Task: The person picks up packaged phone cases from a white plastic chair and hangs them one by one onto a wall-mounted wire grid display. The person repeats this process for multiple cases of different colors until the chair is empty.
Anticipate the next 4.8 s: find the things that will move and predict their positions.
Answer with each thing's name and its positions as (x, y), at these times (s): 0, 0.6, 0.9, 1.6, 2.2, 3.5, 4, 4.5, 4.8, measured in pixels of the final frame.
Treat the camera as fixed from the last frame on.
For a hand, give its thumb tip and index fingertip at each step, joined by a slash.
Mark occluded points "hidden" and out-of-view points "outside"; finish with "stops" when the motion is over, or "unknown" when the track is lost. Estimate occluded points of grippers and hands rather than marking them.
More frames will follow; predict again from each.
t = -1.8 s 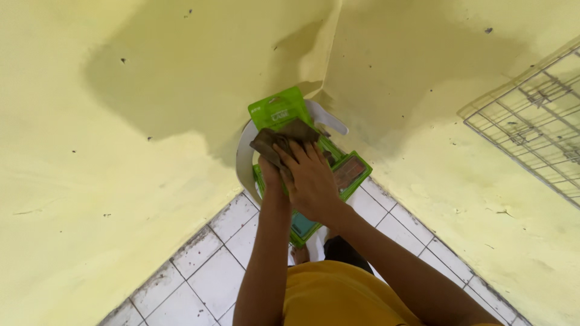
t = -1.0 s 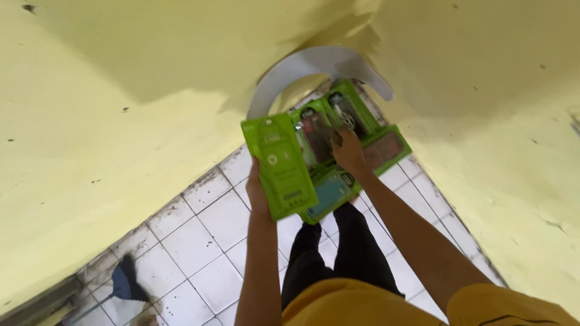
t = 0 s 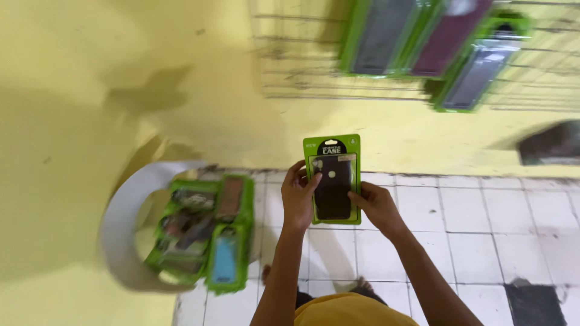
dark brown cloth: (192, 228) (192, 228) (192, 228) (192, 228) (192, 228) (192, 228) (192, 228) (169, 229) (165, 232)
black phone case in green package: (333, 180) (459, 128) outside outside outside hidden hidden hidden hidden
red-trimmed phone case in green package: (177, 224) (177, 224) (177, 224) (177, 224) (177, 224) (177, 224) (177, 224) (177, 224) (178, 239)
left hand: (320, 176)/(308, 161) (463, 161)/(446, 110) (517, 26)/outside outside outside (179, 301)/(185, 289) (154, 264)/(153, 260) (153, 238)/(144, 247) (153, 247)/(154, 250)
right hand: (351, 194)/(350, 192) (473, 152)/(467, 155) (524, 15)/(519, 28) outside outside (243, 236)/(241, 231) (184, 236)/(178, 226) (175, 235)/(159, 215) (171, 228)/(163, 220)

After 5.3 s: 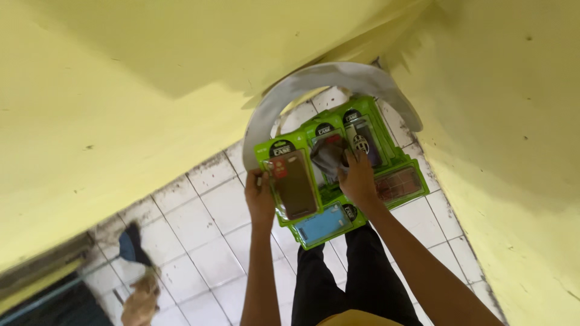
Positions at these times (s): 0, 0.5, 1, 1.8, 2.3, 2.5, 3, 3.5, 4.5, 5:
dark brown cloth: (329, 156) (327, 149) (324, 143) stops
red-trimmed phone case in green package: (289, 178) (353, 198) (505, 317) outside hidden hidden hidden hidden hidden hidden
left hand: (264, 173)/(267, 172) (330, 195)/(332, 191) outside outside unknown
right hand: (337, 169)/(346, 153) (381, 216)/(378, 213) outside outside unknown

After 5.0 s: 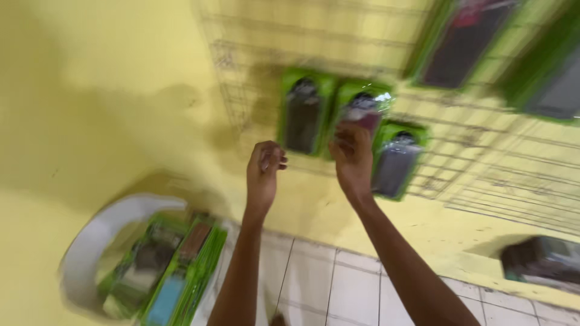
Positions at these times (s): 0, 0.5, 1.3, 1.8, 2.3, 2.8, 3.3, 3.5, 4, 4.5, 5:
blue phone case in green package: (167, 297) (167, 297) (167, 297) (168, 304) (152, 295) (216, 262) (325, 260) (361, 257) (420, 197) (409, 74) (402, 55)
left hand: (278, 148)/(279, 145) (125, 289)/(130, 287) (157, 298)/(145, 298) (169, 305)/(154, 303) (161, 307)/(151, 305) (220, 276)/(210, 265) (317, 272)/(322, 257) (349, 270)/(350, 253) (404, 228)/(406, 195) (388, 102)/(386, 57) (385, 88)/(382, 43)
right hand: (331, 143)/(340, 125) (189, 229)/(188, 222) (185, 303)/(160, 293) (194, 300)/(169, 293) (180, 288)/(167, 264) (241, 268)/(241, 261) (328, 299)/(327, 279) (377, 295)/(381, 271) (426, 207)/(419, 200) (416, 84)/(434, 48) (413, 69)/(432, 32)

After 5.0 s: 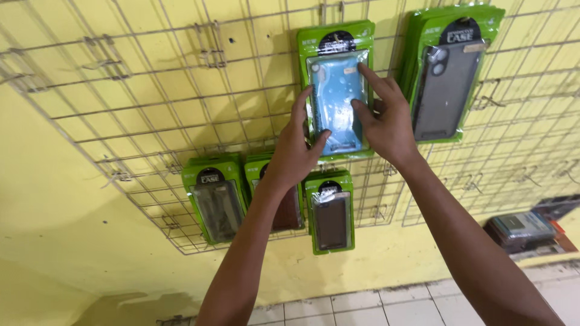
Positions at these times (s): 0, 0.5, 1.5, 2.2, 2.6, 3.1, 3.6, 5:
blue phone case in green package: (337, 93) (350, 76) hidden hidden hidden hidden hidden (359, 146)
orange phone case in green package: outside outside outside outside outside outside outside (409, 288)
left hand: (331, 132)/(311, 85) (332, 129)/(321, 83) outside outside outside outside outside outside/(383, 284)
right hand: (355, 103)/(361, 62) (367, 119)/(378, 70) outside outside outside outside outside (426, 324)/(422, 300)

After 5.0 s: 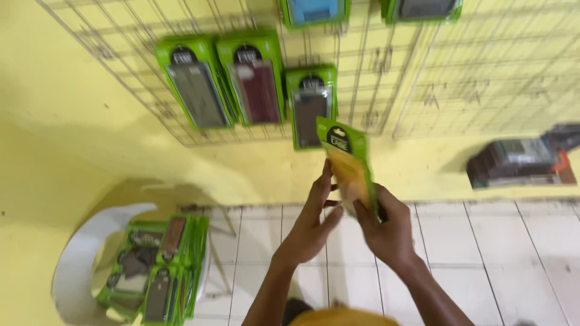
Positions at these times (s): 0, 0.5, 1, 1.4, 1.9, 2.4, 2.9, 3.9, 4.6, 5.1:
dark brown cloth: (136, 263) (136, 263) (136, 263) (136, 263) (136, 263) (136, 263) (136, 263) (136, 263) (136, 263) (148, 257)
orange phone case in green package: (349, 170) outside outside outside outside outside hidden hidden hidden hidden
Spider-Man phone case in green package: (174, 236) (174, 236) (174, 236) (174, 236) (174, 236) (174, 236) (174, 236) (191, 225) (149, 259) (123, 289)
left hand: (342, 211)/(325, 165) (287, 42)/outside outside outside (284, 24)/outside (265, 190)/(264, 179) (179, 261)/(177, 257) (194, 245)/(174, 232) (141, 267)/(152, 259) (103, 295)/(115, 288)
right hand: (355, 200)/(358, 181) (306, 20)/outside outside outside (315, 17)/outside (318, 165)/(314, 159) (226, 235)/(222, 231) (196, 217)/(198, 206) (165, 263)/(170, 262) (160, 262)/(137, 255)

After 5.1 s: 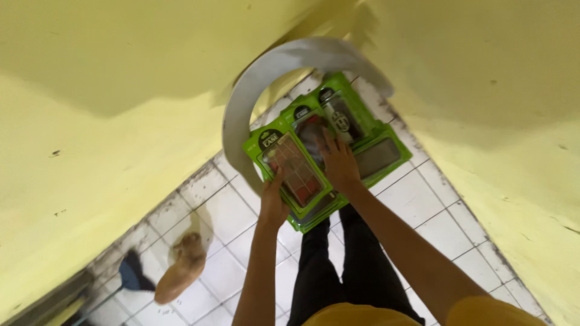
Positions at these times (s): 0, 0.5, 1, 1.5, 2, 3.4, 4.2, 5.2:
dark brown cloth: (314, 138) (319, 135) (400, 240) (470, 262) outside (354, 184) (328, 153) (328, 153)
Spider-Man phone case in green package: (290, 171) (293, 177) (400, 227) (424, 179) (463, 294) (269, 245) (417, 269) outside
left hand: (278, 169)/(285, 163) (274, 171)/(290, 163) (367, 207)/(399, 196) (369, 160)/(429, 146) (429, 275)/(466, 249) (241, 205)/(279, 200) (406, 258)/(404, 213) outside
right hand: (327, 168)/(318, 138) (332, 140)/(327, 125) (396, 279)/(439, 227) (455, 306)/(487, 267) outside (352, 178)/(358, 169) (427, 265)/(420, 237) outside

